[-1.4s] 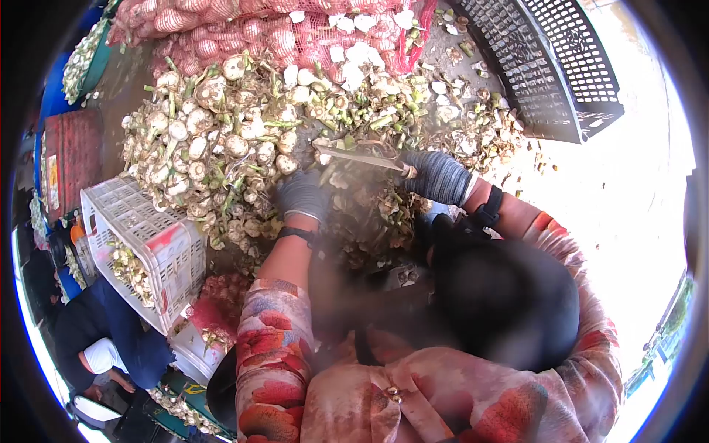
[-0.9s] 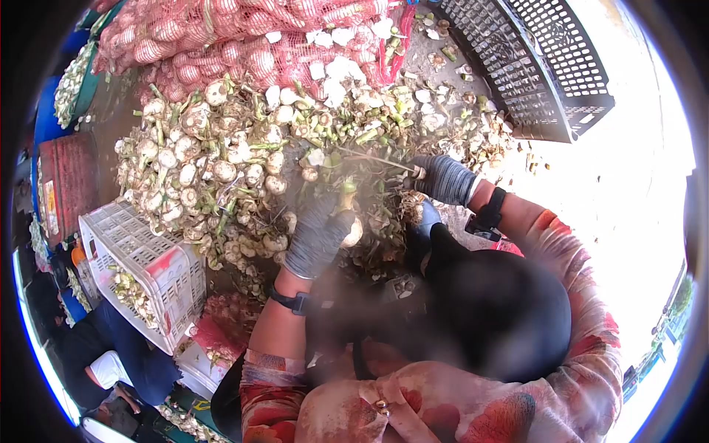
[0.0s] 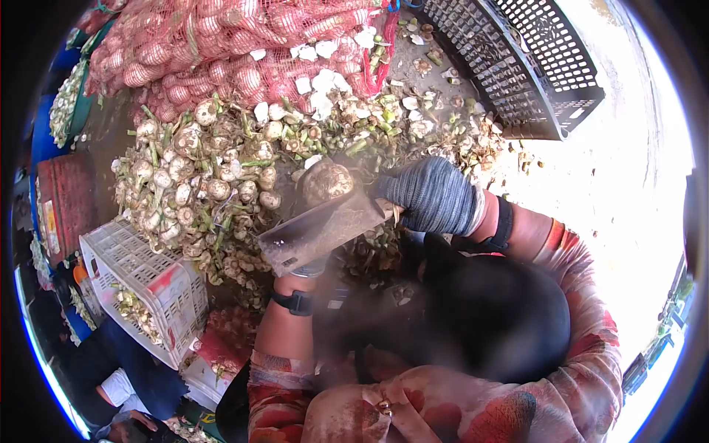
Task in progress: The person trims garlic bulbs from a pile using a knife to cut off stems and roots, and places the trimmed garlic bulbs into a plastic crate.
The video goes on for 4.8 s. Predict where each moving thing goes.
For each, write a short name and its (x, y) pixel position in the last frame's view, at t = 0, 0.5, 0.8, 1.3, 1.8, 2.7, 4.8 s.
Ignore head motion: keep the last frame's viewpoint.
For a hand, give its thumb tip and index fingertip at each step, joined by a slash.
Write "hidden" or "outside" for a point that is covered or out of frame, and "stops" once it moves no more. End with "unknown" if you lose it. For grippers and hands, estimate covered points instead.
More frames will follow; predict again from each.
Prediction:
cleaver knife: (330, 229) (397, 131) (397, 113) (378, 146) (344, 153) (332, 219) (336, 229)
large garlic bulb: (328, 184) (352, 244) (126, 291) hidden hidden hidden hidden
garlic bulb: hidden hidden hidden hidden hidden (318, 267) (327, 197)
left hand: (339, 204)/(324, 176) (366, 257)/(330, 203) (131, 299)/(133, 267) (306, 197)/(294, 184) (183, 351)/(183, 349) (309, 257)/(304, 243) (347, 219)/(335, 197)
right hand: (400, 209)/(374, 188) (430, 144)/(432, 139) (422, 143)/(424, 128) (403, 170)/(406, 156) (376, 180)/(373, 166) (374, 220)/(365, 205) (398, 207)/(377, 188)

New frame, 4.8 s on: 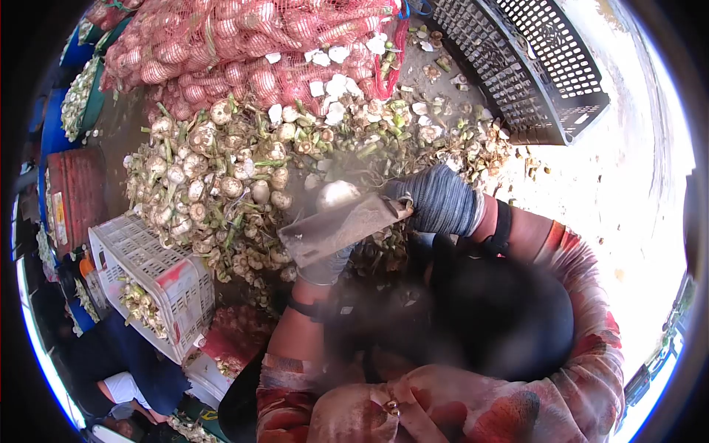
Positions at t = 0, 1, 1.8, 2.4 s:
cleaver knife: (346, 227) (374, 153) (325, 241) (332, 247)
left hand: (356, 219)/(345, 197) (237, 201)/(211, 185) (335, 229)/(331, 200) (325, 247)/(335, 228)
right hand: (406, 207)/(386, 188) (410, 173)/(409, 154) (393, 220)/(360, 196) (388, 213)/(364, 201)

